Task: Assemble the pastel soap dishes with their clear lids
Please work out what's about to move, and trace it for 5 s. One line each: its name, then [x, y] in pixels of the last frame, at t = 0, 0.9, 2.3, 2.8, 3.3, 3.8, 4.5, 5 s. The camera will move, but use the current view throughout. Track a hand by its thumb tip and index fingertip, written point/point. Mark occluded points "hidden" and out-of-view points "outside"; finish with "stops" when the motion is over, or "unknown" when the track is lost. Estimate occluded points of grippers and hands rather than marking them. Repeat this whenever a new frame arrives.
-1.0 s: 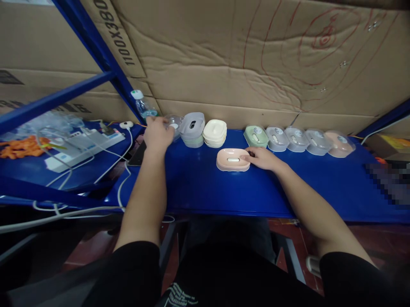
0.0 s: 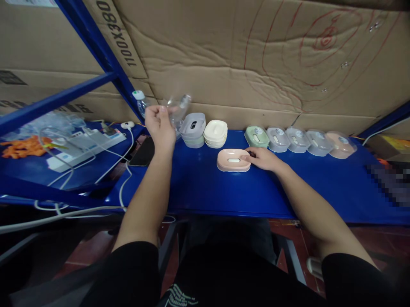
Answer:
pink soap dish: [233, 160] [234, 161] [231, 158] [238, 144] [238, 141] stops
clear plastic lid: [193, 137] [234, 155] [232, 153] [238, 140] stops
cream soap dish base: [216, 130] [216, 130] [216, 130] [215, 131] [215, 133] [237, 142] [235, 170] [235, 168]
right hand: [241, 157]/[243, 155] [243, 148]/[252, 161] [242, 153]/[245, 149] [245, 153]/[245, 144] [240, 160]/[238, 142] [255, 137]/[250, 134] [240, 172]/[238, 162] [240, 169]/[238, 159]

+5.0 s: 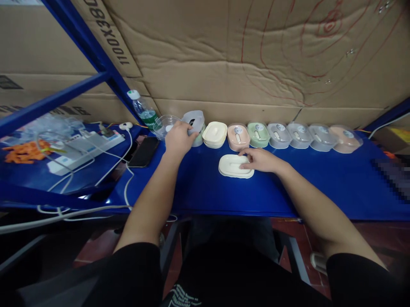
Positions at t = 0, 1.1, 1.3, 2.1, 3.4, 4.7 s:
cream soap dish base: [236, 166] [236, 176] [236, 176] [235, 176] hidden hidden
grey soap dish tray: [193, 122] [236, 164] stops
clear plastic lid: [166, 125] [166, 125] [166, 125] [170, 128] [235, 160] [238, 162]
left hand: [196, 133]/[193, 131] [227, 154]/[223, 159] [228, 155]/[224, 157] [173, 137]/[172, 136] [228, 153]/[224, 155] [232, 158]/[226, 155]
right hand: [241, 167]/[238, 157] [244, 155]/[256, 161] [243, 158]/[254, 163] [242, 157]/[253, 161] [246, 176]/[235, 150] [247, 178]/[238, 153]

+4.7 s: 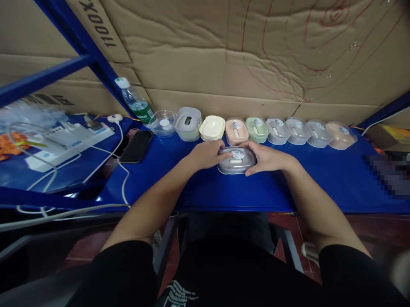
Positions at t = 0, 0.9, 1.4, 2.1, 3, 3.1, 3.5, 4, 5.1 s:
grey soap dish tray: [236, 162] [236, 163] [273, 158] [348, 157] [357, 163] stops
clear plastic lid: [237, 158] [237, 158] [274, 153] [349, 154] [359, 160] stops
cream soap dish base: [212, 128] [212, 128] [212, 128] [212, 128] [213, 128] [211, 128] [214, 123] [229, 156] [229, 166]
grey soap dish tray: [188, 121] [188, 121] [188, 121] [188, 121] [188, 121] [188, 121] [188, 121] [188, 121] [186, 111]
left hand: [231, 154]/[224, 150] [233, 154]/[225, 156] [220, 138]/[216, 135] [203, 126]/[200, 123] [208, 137]/[211, 133] [210, 141]/[213, 138] [210, 135]/[209, 130] [221, 144]/[217, 144] [188, 125]/[180, 119]
right hand: [246, 174]/[237, 149] [239, 173]/[229, 148] [274, 162]/[270, 145] [337, 157]/[345, 153] [224, 162]/[221, 154] [225, 162]/[223, 154] [233, 155]/[230, 142] [237, 151]/[238, 149] [235, 160]/[233, 157]

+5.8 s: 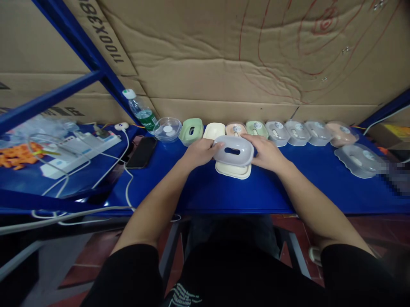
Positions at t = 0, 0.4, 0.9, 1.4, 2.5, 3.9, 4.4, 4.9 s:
grey soap dish tray: [233, 151] [233, 164] [235, 163] [233, 164] [233, 164] [233, 166] [235, 165] [230, 162]
clear plastic lid: [167, 129] [167, 129] [167, 129] [167, 129] [170, 129] [234, 149] [235, 160] [231, 159]
left hand: [223, 144]/[214, 154] [224, 155]/[218, 159] [226, 155]/[219, 158] [226, 156]/[217, 160] [174, 139]/[173, 137] [224, 140]/[222, 134] [229, 150]/[225, 154] [226, 151]/[216, 158]
right hand: [244, 156]/[238, 136] [255, 156]/[239, 155] [241, 156]/[235, 151] [241, 158]/[236, 154] [239, 159]/[236, 154] [237, 165]/[239, 132] [242, 176]/[239, 152] [239, 174]/[232, 147]

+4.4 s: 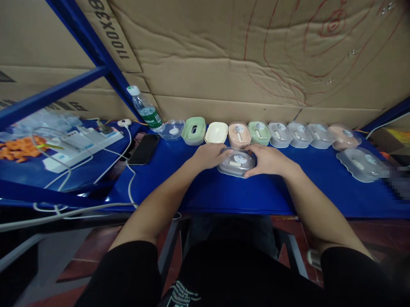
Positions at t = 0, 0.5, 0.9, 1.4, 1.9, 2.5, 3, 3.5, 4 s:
grey soap dish tray: [236, 165] [232, 162] [233, 161] [234, 161] [234, 161] [234, 160] [262, 165] [281, 158] [287, 157]
clear plastic lid: [237, 160] [232, 158] [233, 158] [235, 158] [235, 158] [235, 157] [263, 160] [282, 155] [288, 153]
left hand: [231, 150]/[227, 153] [228, 151]/[218, 158] [228, 151]/[218, 157] [228, 151]/[220, 157] [227, 151]/[221, 157] [226, 149]/[222, 148] [223, 140]/[222, 137] [222, 146]/[219, 141] [221, 147]/[220, 141]
right hand: [244, 176]/[241, 152] [240, 174]/[234, 146] [241, 170]/[234, 145] [242, 173]/[235, 145] [244, 175]/[237, 145] [239, 173]/[235, 146] [256, 166]/[257, 155] [280, 158]/[281, 148] [277, 155]/[271, 148]

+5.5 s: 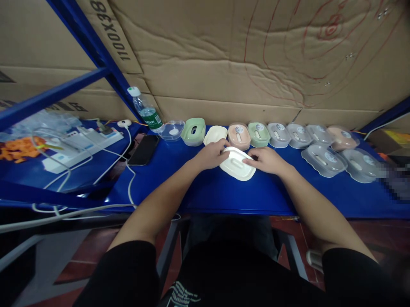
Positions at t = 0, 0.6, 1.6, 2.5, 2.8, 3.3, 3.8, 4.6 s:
cream soap dish base: [238, 164] [238, 169] [237, 169] [236, 179] hidden hidden hidden hidden
green soap dish tray: [193, 130] [196, 129] [217, 123] [238, 167] [235, 162] [234, 162] [234, 161] [237, 164]
clear plastic lid: [172, 130] [172, 130] [172, 130] [172, 130] [172, 130] [175, 129] [184, 109] [238, 159]
left hand: [227, 153]/[229, 149] [202, 141]/[197, 138] [212, 130]/[203, 128] [230, 158]/[228, 158] [206, 133]/[205, 133] [177, 136]/[174, 135] [182, 112]/[176, 110] [228, 141]/[227, 151]
right hand: [243, 160]/[249, 163] [245, 162]/[243, 160] [246, 156]/[248, 133] [248, 183]/[244, 161] [244, 176]/[239, 152] [244, 175]/[238, 150] [245, 166]/[245, 138] [242, 172]/[236, 146]

